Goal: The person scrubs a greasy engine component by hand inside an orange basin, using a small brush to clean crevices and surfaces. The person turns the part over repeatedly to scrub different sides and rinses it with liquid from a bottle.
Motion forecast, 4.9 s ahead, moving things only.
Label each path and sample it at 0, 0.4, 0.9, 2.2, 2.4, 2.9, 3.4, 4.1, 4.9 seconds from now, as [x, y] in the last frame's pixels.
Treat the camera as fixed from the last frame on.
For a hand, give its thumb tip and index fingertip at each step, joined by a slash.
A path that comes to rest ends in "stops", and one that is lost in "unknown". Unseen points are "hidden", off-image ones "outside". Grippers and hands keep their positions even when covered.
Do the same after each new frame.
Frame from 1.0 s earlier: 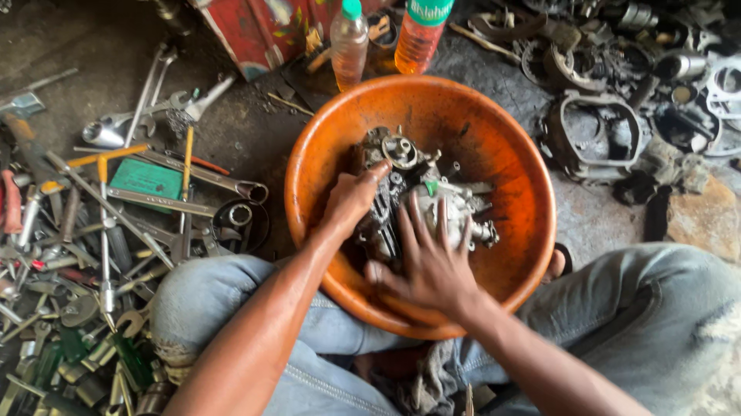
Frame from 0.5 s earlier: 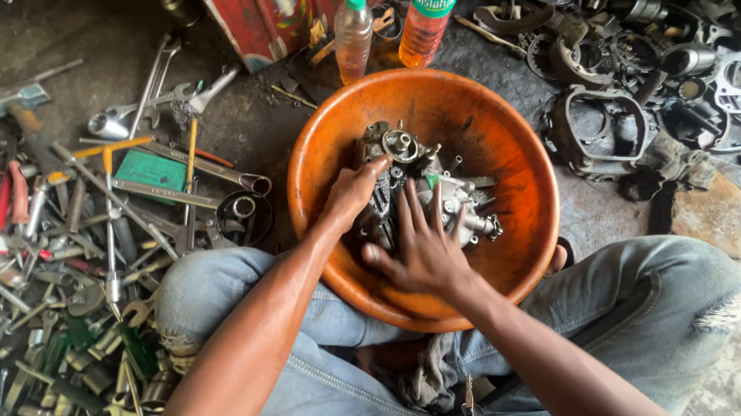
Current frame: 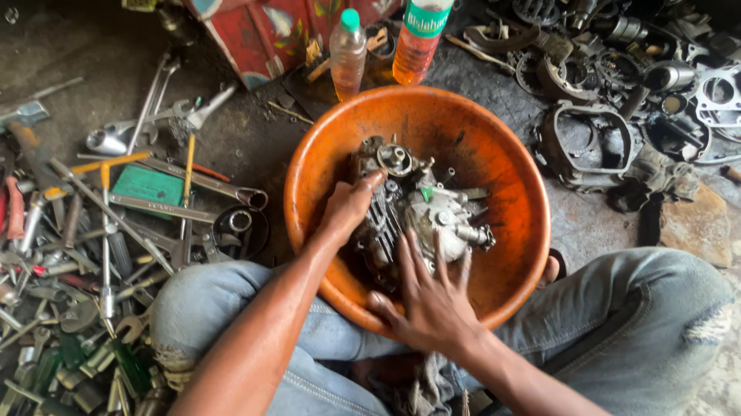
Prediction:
left hand: [380, 172]/[365, 199] [380, 178]/[361, 213] [373, 171]/[374, 177] [380, 168]/[378, 177] [382, 170]/[380, 178] [383, 168]/[365, 192] [384, 169]/[382, 180] [382, 170]/[372, 189] [394, 191]/[375, 189]
right hand: [371, 291]/[403, 228] [385, 301]/[414, 234] [368, 269]/[396, 210] [362, 258]/[404, 203] [338, 273]/[398, 210] [343, 248]/[407, 205] [340, 259]/[400, 206] [355, 243]/[402, 195] [450, 162]/[446, 152]

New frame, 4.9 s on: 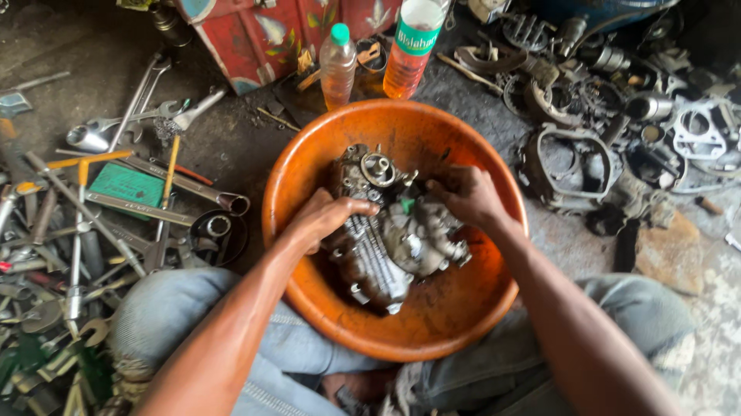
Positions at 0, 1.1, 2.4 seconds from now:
right hand: [430, 185]/[428, 174] [439, 215]/[447, 207] [383, 262]/[395, 247]

